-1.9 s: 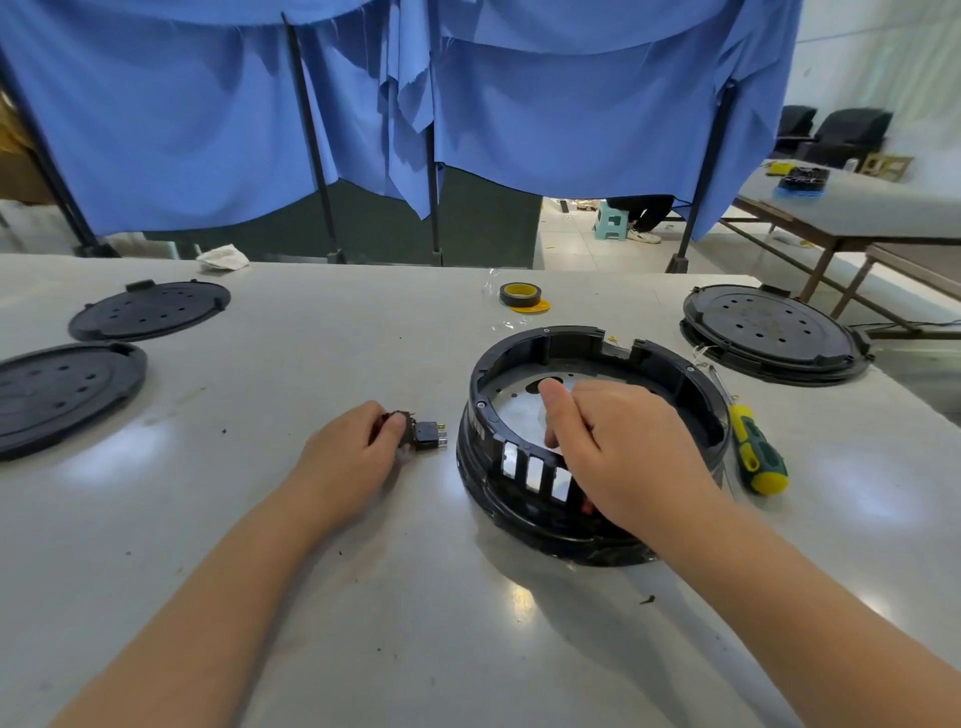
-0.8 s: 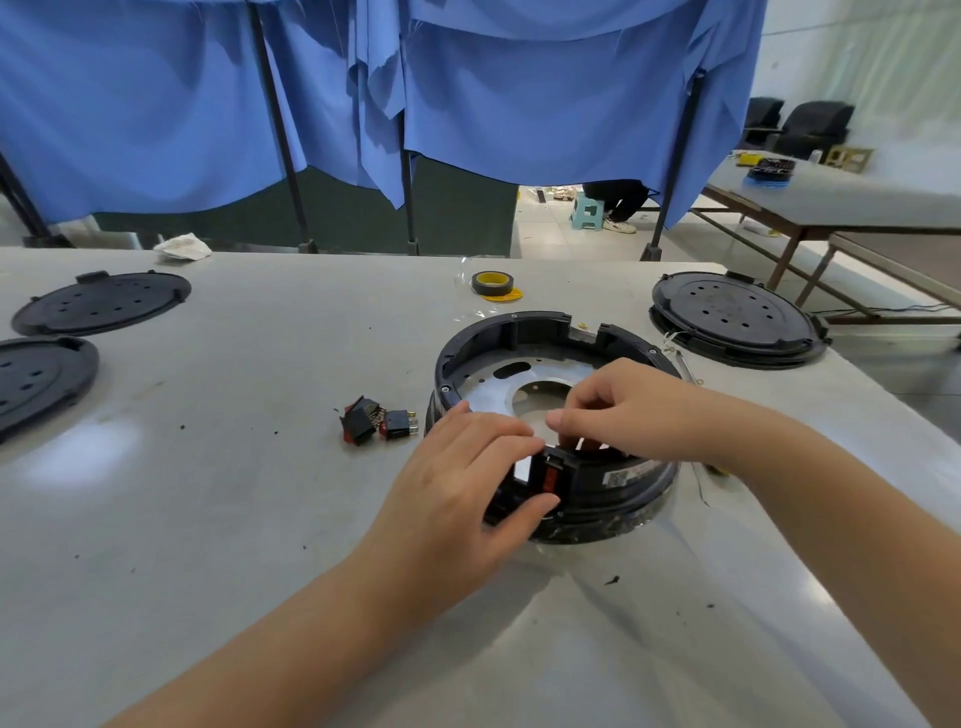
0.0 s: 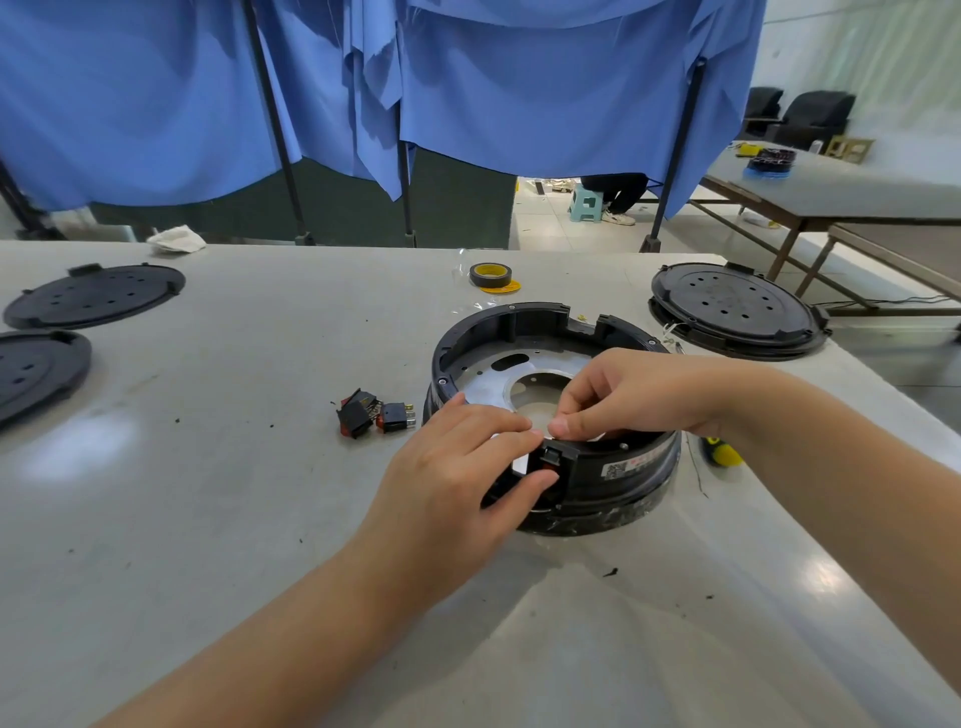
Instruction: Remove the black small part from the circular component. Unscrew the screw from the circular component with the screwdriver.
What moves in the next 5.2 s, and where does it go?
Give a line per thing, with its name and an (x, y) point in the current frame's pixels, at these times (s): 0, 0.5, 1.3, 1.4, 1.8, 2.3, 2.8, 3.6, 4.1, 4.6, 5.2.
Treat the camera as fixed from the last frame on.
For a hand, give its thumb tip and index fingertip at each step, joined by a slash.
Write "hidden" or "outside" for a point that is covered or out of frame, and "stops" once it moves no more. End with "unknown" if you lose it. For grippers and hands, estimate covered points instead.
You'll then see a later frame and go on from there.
black circular housing with metal plate: (553, 417) (555, 418) (552, 417) (553, 418) (554, 418) (557, 418) (556, 417) (551, 416) (559, 416) (548, 411) (601, 325)
small black and red rocker switch: (550, 462) (549, 468) (547, 472) (547, 473) (544, 474) (541, 474) (443, 418) (381, 428) (354, 433) stops
left hand: (547, 467)/(534, 437) (550, 471)/(533, 436) (550, 486)/(531, 432) (550, 488)/(531, 433) (555, 491)/(532, 433) (554, 478)/(504, 484) (442, 412)/(415, 436) (366, 404)/(336, 423) (514, 489)/(508, 386) (573, 529)/(528, 396) (465, 317)/(493, 224)
right hand: (536, 426)/(560, 448) (526, 401)/(544, 434) (498, 375)/(540, 430) (496, 380)/(541, 433) (495, 386)/(549, 431) (501, 374)/(527, 436) (534, 357)/(547, 410) (518, 448)/(569, 457) (568, 475)/(611, 467) (559, 392)/(594, 427) (688, 131)/(625, 199)

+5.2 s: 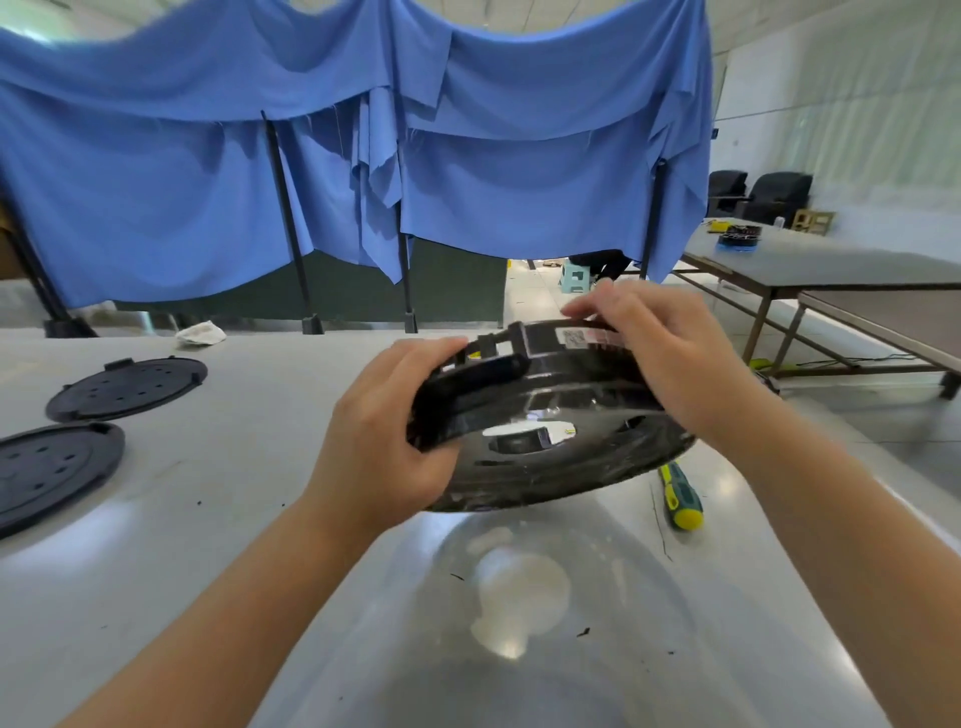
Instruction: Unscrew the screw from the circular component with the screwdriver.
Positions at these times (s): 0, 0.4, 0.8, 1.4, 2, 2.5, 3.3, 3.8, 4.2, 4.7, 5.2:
black circular housing with metal plate: (548, 417) (515, 418) (521, 448) (543, 500) (540, 504) (544, 502) (559, 525) (560, 538) (558, 538) (556, 536) (552, 529)
green and yellow screwdriver: (679, 494) (679, 494) (679, 494) (679, 494) (677, 451) (686, 324) (512, 340) (476, 380) (461, 386) (439, 389) (440, 396)
left hand: (444, 414)/(464, 343) (398, 345)/(410, 350) (410, 396)/(426, 415) (408, 463)/(407, 478) (415, 466)/(420, 469) (496, 421)/(503, 377) (445, 473)/(467, 443) (462, 468)/(473, 438) (456, 464)/(472, 445) (459, 430)/(480, 414) (461, 468)/(489, 462)
right hand: (595, 283)/(561, 322) (622, 357)/(622, 309) (638, 383)/(639, 423) (646, 421)/(650, 474) (672, 458)/(695, 482) (661, 330)/(702, 303) (526, 318)/(539, 287) (483, 348)/(498, 314) (467, 361)/(483, 318) (429, 386)/(472, 341) (439, 379)/(483, 352)

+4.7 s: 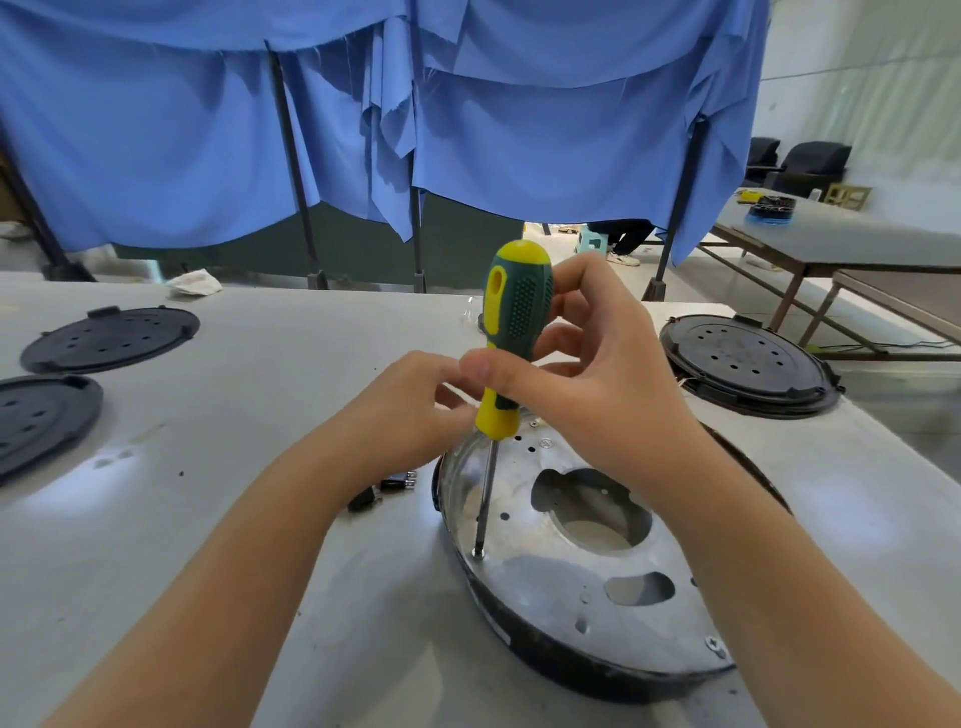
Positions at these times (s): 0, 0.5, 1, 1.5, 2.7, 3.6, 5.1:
green and yellow screwdriver: (506, 369) (512, 376) (503, 375) (479, 369) (513, 365) (508, 386) (516, 386)
left hand: (484, 410)/(511, 392) (490, 459)/(526, 453) (495, 465)/(525, 460) (498, 476)/(515, 471) (485, 536)/(538, 461) (482, 547)/(535, 485) (526, 505)/(515, 490)
right hand: (459, 357)/(516, 301) (473, 348)/(532, 315) (496, 349)/(485, 308) (488, 351)/(430, 342) (441, 381)/(512, 391) (435, 411)/(484, 415) (502, 403)/(491, 343)

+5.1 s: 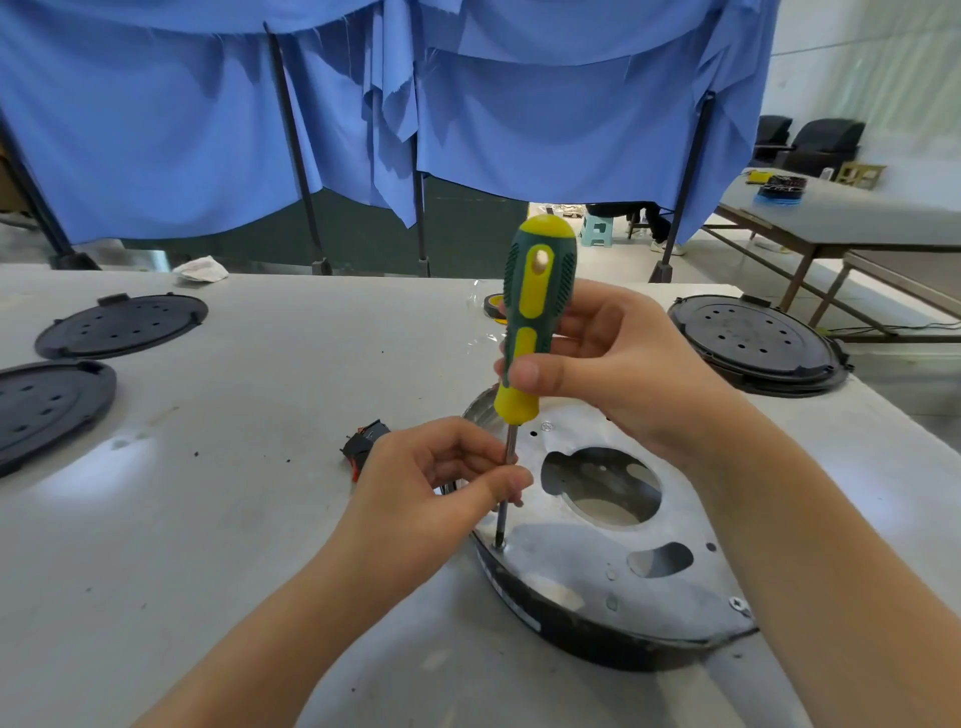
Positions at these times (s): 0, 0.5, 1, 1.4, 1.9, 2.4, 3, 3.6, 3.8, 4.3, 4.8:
green and yellow screwdriver: (527, 351) (509, 350) (498, 349) (500, 348) (486, 347) (502, 346) (533, 345) (514, 344) (500, 342) (541, 344) (495, 340)
left hand: (535, 476)/(524, 462) (536, 471)/(526, 458) (534, 476)/(513, 458) (532, 480)/(503, 458) (529, 482)/(498, 457) (530, 475)/(505, 461) (522, 468)/(532, 445) (534, 485)/(508, 465) (513, 466)/(521, 448) (527, 474)/(538, 452) (535, 479)/(507, 470)
right hand: (512, 375)/(499, 317) (512, 364)/(486, 307) (496, 379)/(481, 329) (479, 408)/(459, 358) (477, 411)/(463, 376) (480, 394)/(461, 354) (477, 403)/(466, 351) (488, 402)/(465, 354) (498, 379)/(474, 333) (486, 405)/(468, 337) (491, 385)/(469, 348)

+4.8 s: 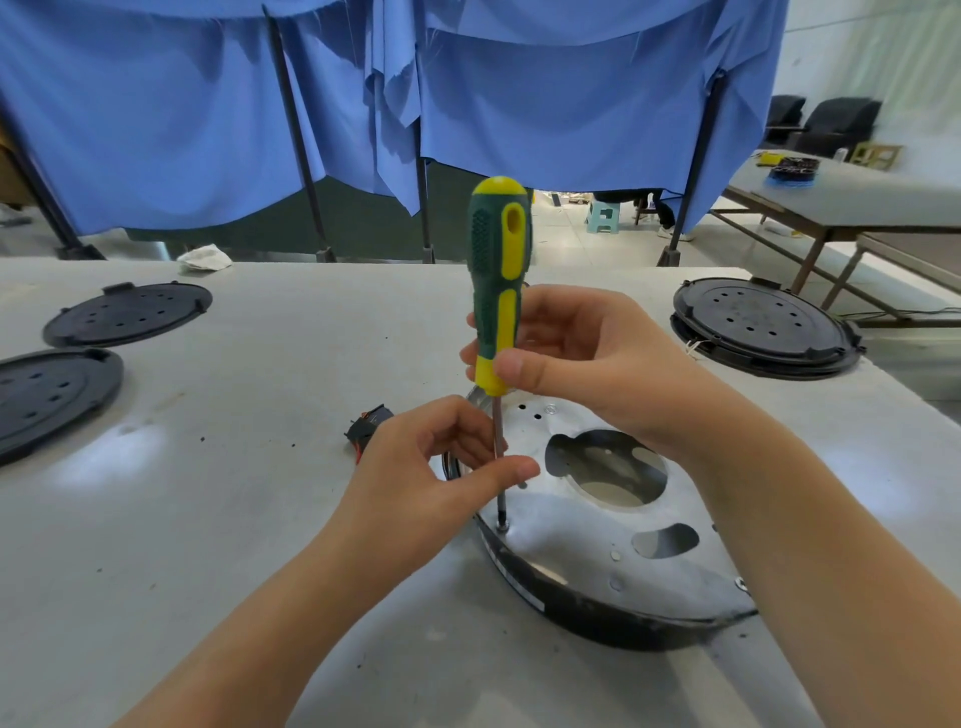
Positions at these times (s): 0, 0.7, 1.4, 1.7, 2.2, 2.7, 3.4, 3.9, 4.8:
green and yellow screwdriver: (497, 318) (503, 318) (534, 318) (548, 322) (609, 275) (642, 259) (655, 262) (650, 263) (631, 272)
long silver screw: (502, 525) (502, 525) (502, 525) (502, 525) (504, 525) (504, 525) (505, 526) (408, 474) hidden
left hand: (539, 459)/(511, 451) (512, 447)/(526, 427) (517, 455)/(525, 436) (526, 455)/(529, 434) (510, 492)/(508, 509) (521, 516)/(499, 493) (535, 476)/(486, 468) (399, 450)/(383, 466) (386, 470)/(393, 465)
right hand: (493, 364)/(471, 328) (513, 353)/(473, 323) (503, 355)/(470, 308) (502, 347)/(487, 288) (571, 248)/(562, 236) (596, 238)/(604, 228) (614, 231)/(623, 224) (610, 236)/(614, 229) (582, 252)/(593, 239)

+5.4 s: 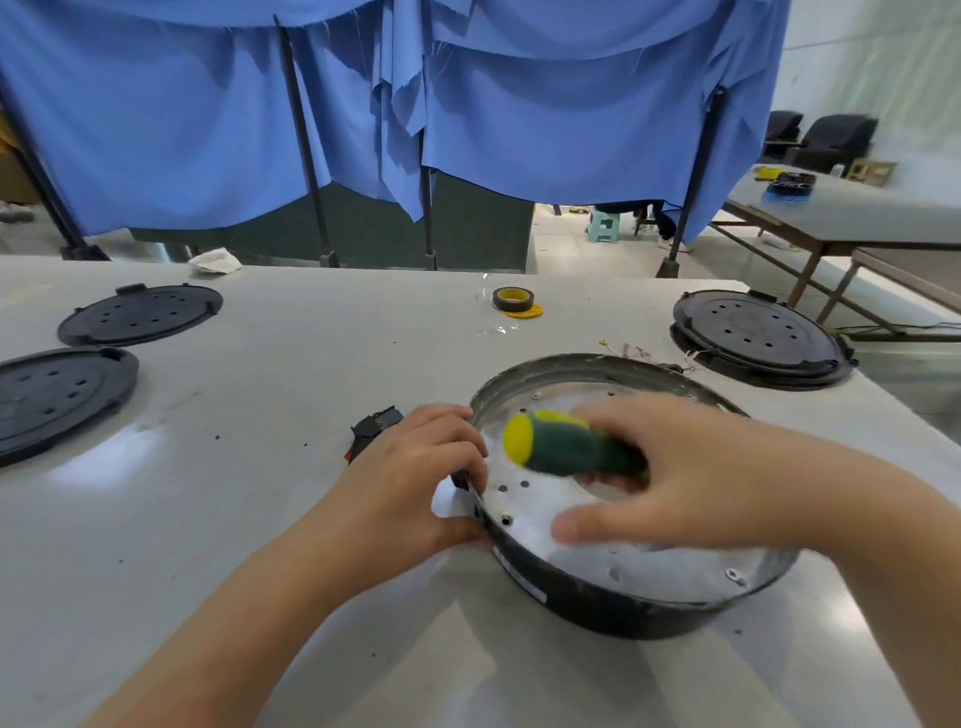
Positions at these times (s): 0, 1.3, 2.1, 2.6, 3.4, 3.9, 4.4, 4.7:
black circular housing with metal plate: (623, 497) (589, 430) (592, 447) (599, 462) (589, 472) (583, 487) stops
green and yellow screwdriver: (578, 449) (591, 463) (549, 522) (588, 395) (689, 360) (669, 372) (662, 368) (632, 365)
left hand: (497, 531)/(483, 490) (508, 514)/(500, 519) (448, 429)/(457, 445) (465, 451)/(477, 411) (457, 474)/(486, 383) (482, 462)/(500, 398) (520, 514)/(544, 515) (512, 518)/(550, 516)
right hand: (548, 533)/(578, 480) (571, 476)/(621, 480) (553, 536)/(581, 534) (569, 431)/(554, 397) (707, 337)/(662, 312) (693, 351)/(641, 326) (665, 361)/(627, 339) (586, 397)/(635, 360)

